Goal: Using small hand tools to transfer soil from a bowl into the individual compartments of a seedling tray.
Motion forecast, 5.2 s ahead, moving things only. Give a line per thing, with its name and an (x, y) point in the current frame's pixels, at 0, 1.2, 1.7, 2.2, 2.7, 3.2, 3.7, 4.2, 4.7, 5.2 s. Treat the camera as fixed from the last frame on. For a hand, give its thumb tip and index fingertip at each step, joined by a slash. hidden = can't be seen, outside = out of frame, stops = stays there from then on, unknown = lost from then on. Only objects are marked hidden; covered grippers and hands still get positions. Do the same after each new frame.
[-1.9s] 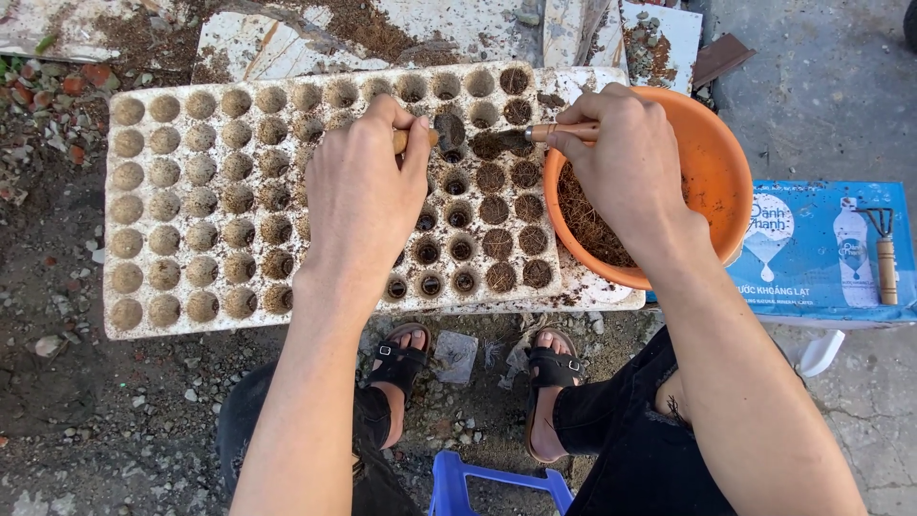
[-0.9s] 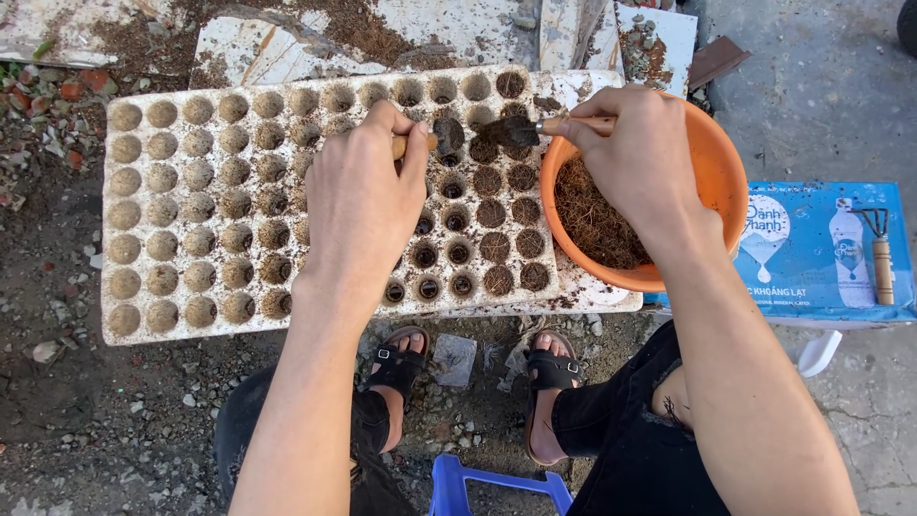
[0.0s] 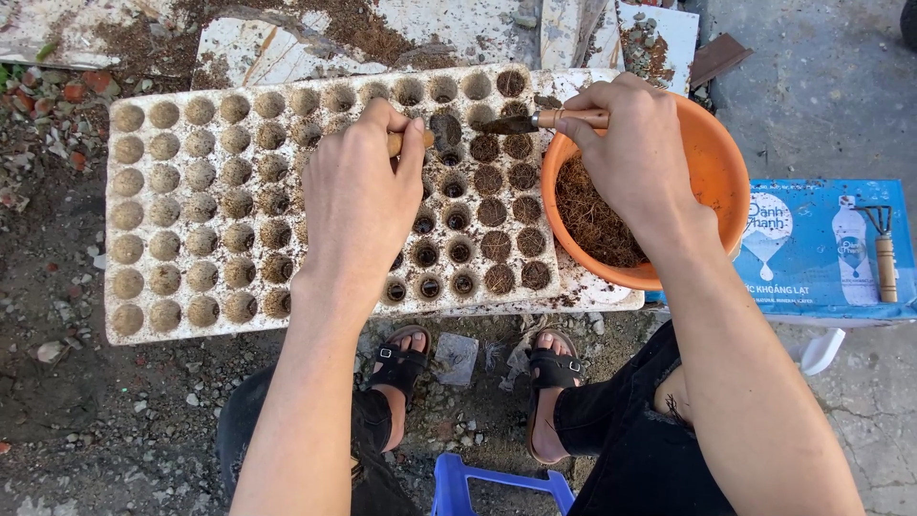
wide mini shovel with wooden handle: (546, 119) (539, 127) (529, 141) (539, 132) (526, 133) (550, 145) (552, 143) (548, 156) (543, 149) (536, 154)
left hand: (420, 135)/(416, 149) (417, 138)/(417, 144) (419, 134)/(418, 144) (418, 135)/(419, 145) (414, 135)/(416, 144) (414, 143)/(417, 142) (409, 140)/(407, 132) (411, 140)/(413, 141) stops
right hand: (562, 124)/(568, 113) (554, 127)/(557, 118) (541, 141)/(537, 136) (556, 130)/(547, 130) (542, 136)/(541, 127) (576, 140)/(581, 152) (568, 147)/(567, 149) (562, 169)/(564, 163) (561, 164)/(562, 158) (542, 170)/(542, 161)

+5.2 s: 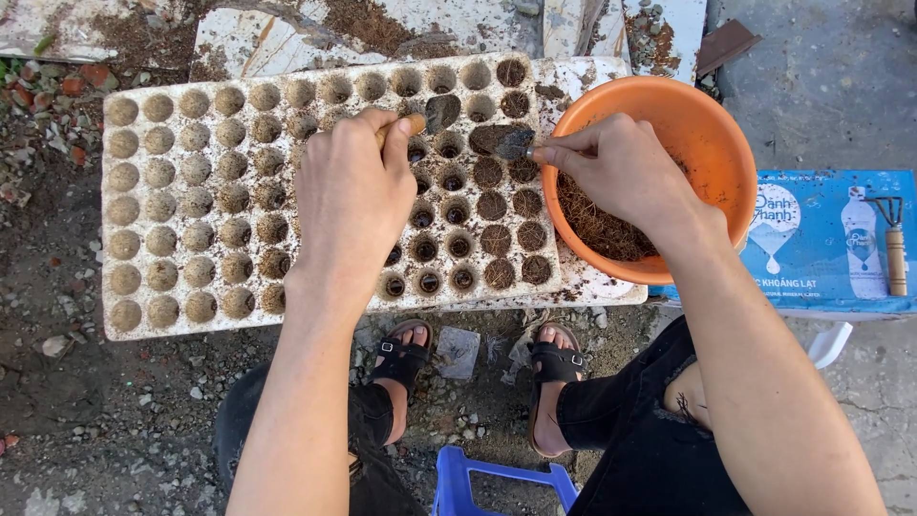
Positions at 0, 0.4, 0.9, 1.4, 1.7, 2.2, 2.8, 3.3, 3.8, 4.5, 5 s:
narrow mini trowel with wooden handle: (418, 123) (422, 124) (424, 125) (422, 126) (425, 126) (425, 129) (440, 134) (441, 137) (438, 135) (432, 133) (425, 132)
wide mini shovel with wooden handle: (536, 148) (534, 153) (551, 119) (541, 145) (540, 146) (555, 126) (549, 150) (552, 151) (538, 157) (542, 138) (532, 155)
left hand: (403, 136)/(408, 138) (411, 135)/(415, 138) (416, 140)/(415, 144) (415, 139)/(417, 143) (415, 141)/(417, 146) (410, 146)/(414, 153) (426, 146)/(435, 157) (426, 148)/(434, 161) (420, 144)/(425, 157) (414, 147)/(422, 154) (410, 141)/(417, 152)
right hand: (542, 164)/(542, 155) (540, 167)/(542, 155) (563, 139)/(562, 117) (558, 159)/(554, 140) (555, 160)/(553, 143) (572, 144)/(571, 134) (566, 171)/(560, 158) (570, 168)/(563, 156) (556, 173)/(552, 164) (557, 152)/(554, 143) (546, 171)/(540, 155)

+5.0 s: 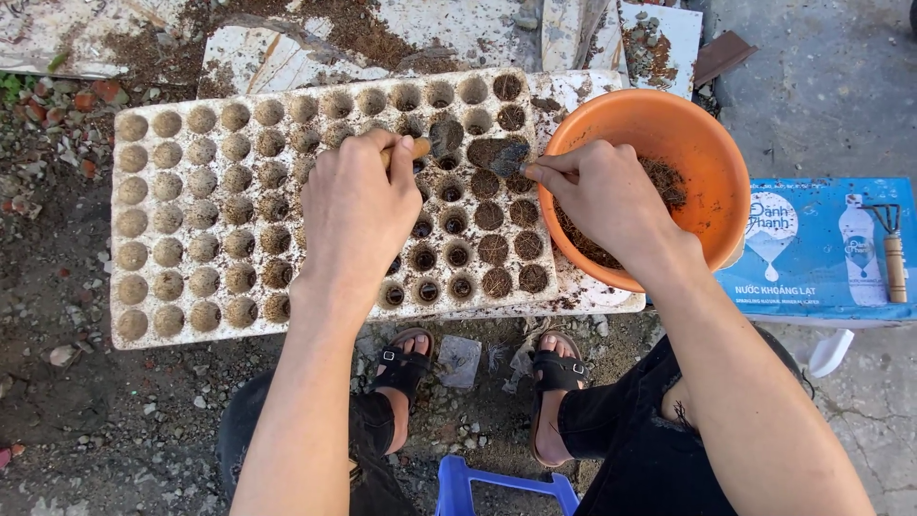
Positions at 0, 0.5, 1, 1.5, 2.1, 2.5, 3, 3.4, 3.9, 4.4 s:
narrow mini trowel with wooden handle: (423, 146) (427, 147) (440, 156) (436, 155) (433, 155) (445, 153) (450, 156) (441, 143) (449, 149) (441, 148)
left hand: (408, 155)/(415, 165) (405, 156)/(415, 167) (420, 168)/(431, 179) (419, 164)/(431, 176) (420, 166)/(429, 179) (428, 164)/(437, 178) (425, 160)/(436, 171) (420, 162)/(433, 173) stops
right hand: (541, 182)/(536, 167) (540, 186)/(539, 175) (542, 178)/(540, 160) (551, 175)/(547, 160) stops

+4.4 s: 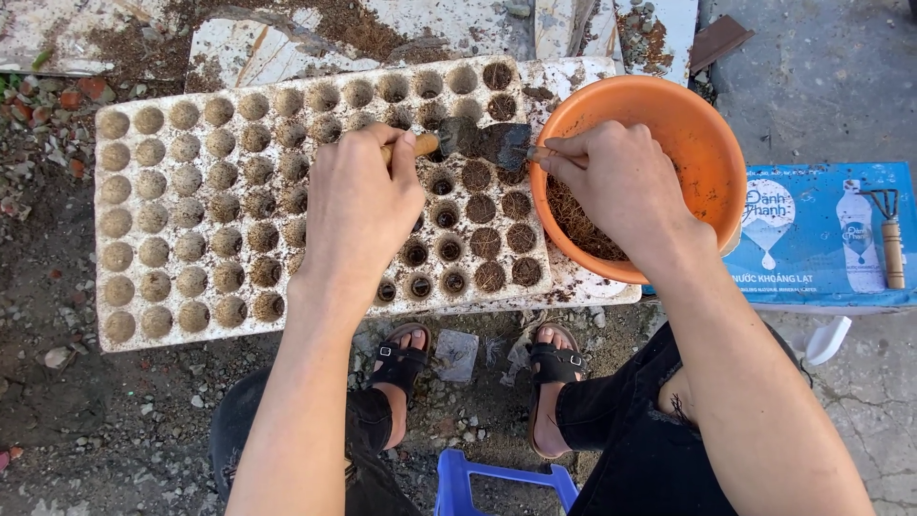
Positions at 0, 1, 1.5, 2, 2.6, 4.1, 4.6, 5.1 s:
narrow mini trowel with wooden handle: (431, 142) (415, 138) (409, 141) (426, 150) (438, 157) (412, 145) stops
wide mini shovel with wooden handle: (532, 149) (537, 139) (529, 149) (528, 161) (548, 138) (529, 159) (525, 165) (521, 161)
left hand: (410, 155)/(420, 165) (394, 151)/(405, 160) (393, 150)/(401, 159) (405, 159)/(412, 173) (422, 166)/(428, 178) (395, 153)/(402, 165) stops
right hand: (549, 172)/(547, 151) (545, 158)/(544, 147) (546, 163)/(548, 160) (544, 179)/(542, 173) (567, 152)/(563, 145) (536, 174)/(536, 159) (536, 183)/(535, 169) (531, 182)/(530, 175)

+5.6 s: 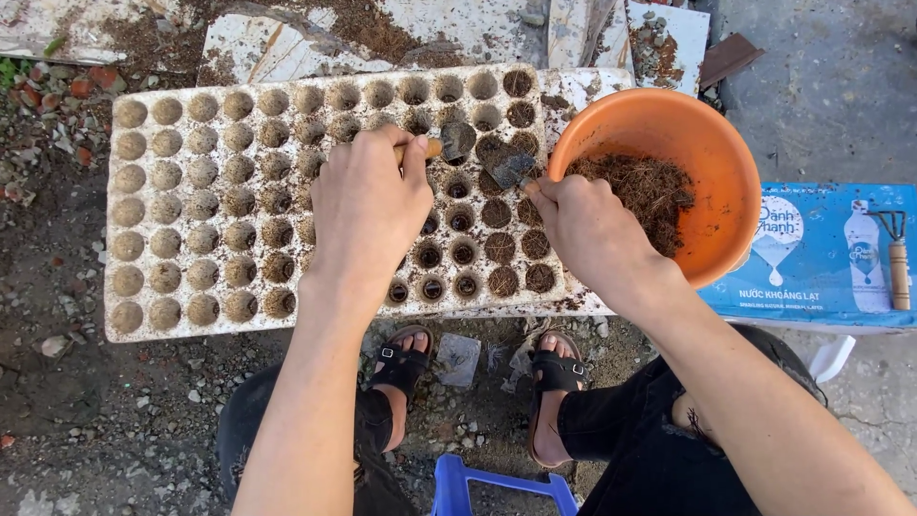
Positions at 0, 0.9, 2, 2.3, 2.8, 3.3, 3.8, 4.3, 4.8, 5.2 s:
narrow mini trowel with wooden handle: (436, 146) (437, 140) (435, 145) (438, 147) (440, 154) (434, 143) (435, 144) (442, 150) (438, 164) (435, 170)
wide mini shovel with wooden handle: (529, 182) (535, 181) (536, 160) (550, 155) (544, 166) (541, 170) (546, 151) (547, 165) stops
left hand: (424, 159)/(429, 170) (422, 151)/(427, 161) (419, 151)/(424, 160) (424, 155)/(427, 164) (422, 157)/(429, 168) (421, 150)/(424, 160) (422, 147)/(424, 158) (431, 159)/(432, 171) (426, 192)/(413, 208) (430, 195)/(412, 213)
right hand: (535, 207)/(534, 196) (546, 198)/(545, 186) (551, 175)/(549, 157) (561, 175)/(555, 158) (560, 182)/(557, 166) (551, 191)/(551, 177) (562, 168)/(560, 154) (550, 176)/(553, 176) (554, 182)/(548, 173) (547, 186)/(547, 175)

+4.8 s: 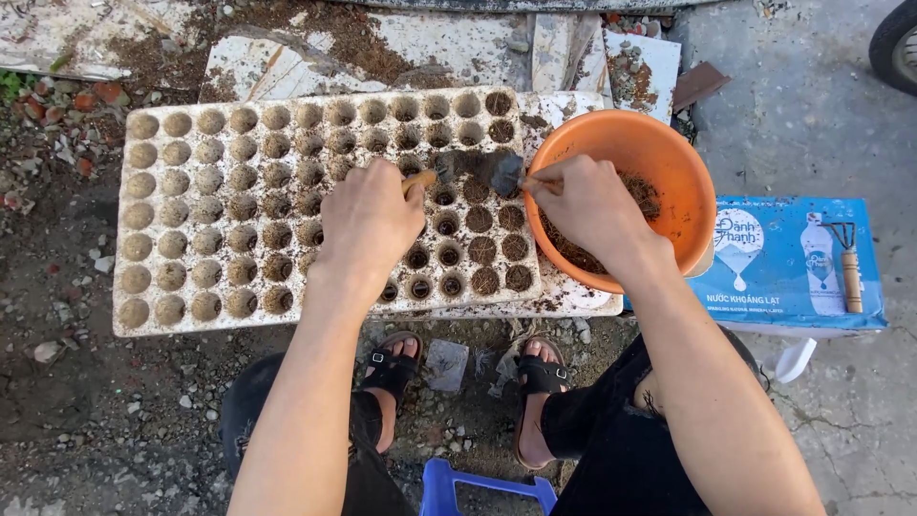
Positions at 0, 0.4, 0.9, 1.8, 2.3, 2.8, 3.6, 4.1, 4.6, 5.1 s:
narrow mini trowel with wooden handle: (428, 178) (427, 183) (409, 148) (424, 153) stops
wide mini shovel with wooden handle: (524, 181) (522, 183) (518, 178) (613, 130) (625, 204) (593, 194) (632, 167) (633, 172) (610, 191) (608, 196)
left hand: (417, 203)/(406, 217) (421, 206)/(404, 223) (406, 169)/(393, 165) (420, 176)/(414, 171) (423, 181)/(415, 174) (422, 180)/(417, 176) stops
right hand: (534, 194)/(529, 187) (528, 198)/(528, 189) (525, 186)/(526, 182) (622, 137)/(621, 130) (624, 200)/(633, 205) (594, 195)/(602, 215) (641, 184)/(637, 178) (655, 175)/(647, 178) (623, 189)/(618, 191) (632, 194)/(622, 195)

